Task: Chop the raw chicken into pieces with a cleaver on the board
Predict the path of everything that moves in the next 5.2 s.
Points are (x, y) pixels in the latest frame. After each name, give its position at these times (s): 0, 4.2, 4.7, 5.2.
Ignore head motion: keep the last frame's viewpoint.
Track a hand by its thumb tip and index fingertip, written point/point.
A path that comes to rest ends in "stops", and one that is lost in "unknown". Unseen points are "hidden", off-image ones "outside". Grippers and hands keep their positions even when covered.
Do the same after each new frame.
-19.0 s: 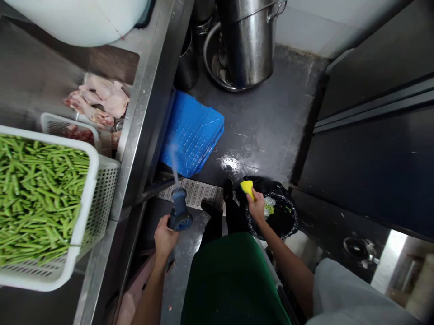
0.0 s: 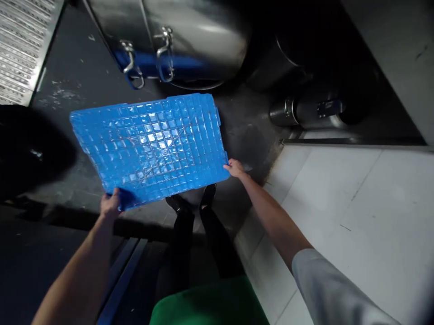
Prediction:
blue plastic crate: (153, 149) (329, 162) stops

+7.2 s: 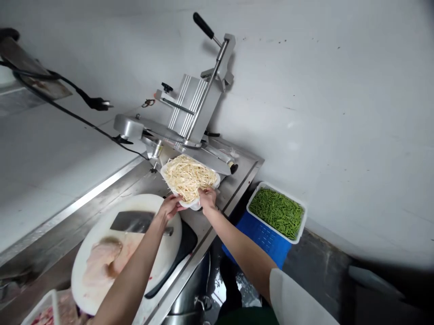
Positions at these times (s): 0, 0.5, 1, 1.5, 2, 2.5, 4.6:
white tray of pale shredded strips: (190, 179) (180, 193) (231, 259) (291, 225) (277, 206) (279, 209) (279, 209)
steel cleaver with dark handle: (214, 209) (214, 209) (214, 209) (214, 209) (214, 209) (214, 209) (317, 247)
left hand: (185, 197)/(181, 195) (180, 222)/(176, 216) (235, 315)/(226, 312) (302, 251)/(292, 246) (288, 224)/(282, 223) (283, 251)/(278, 252) unknown
right hand: (199, 188)/(203, 189) (199, 205)/(205, 206) (276, 285)/(270, 271) (319, 244)/(316, 239) (297, 216)/(295, 214) (312, 221)/(312, 222) (306, 280)/(316, 300)

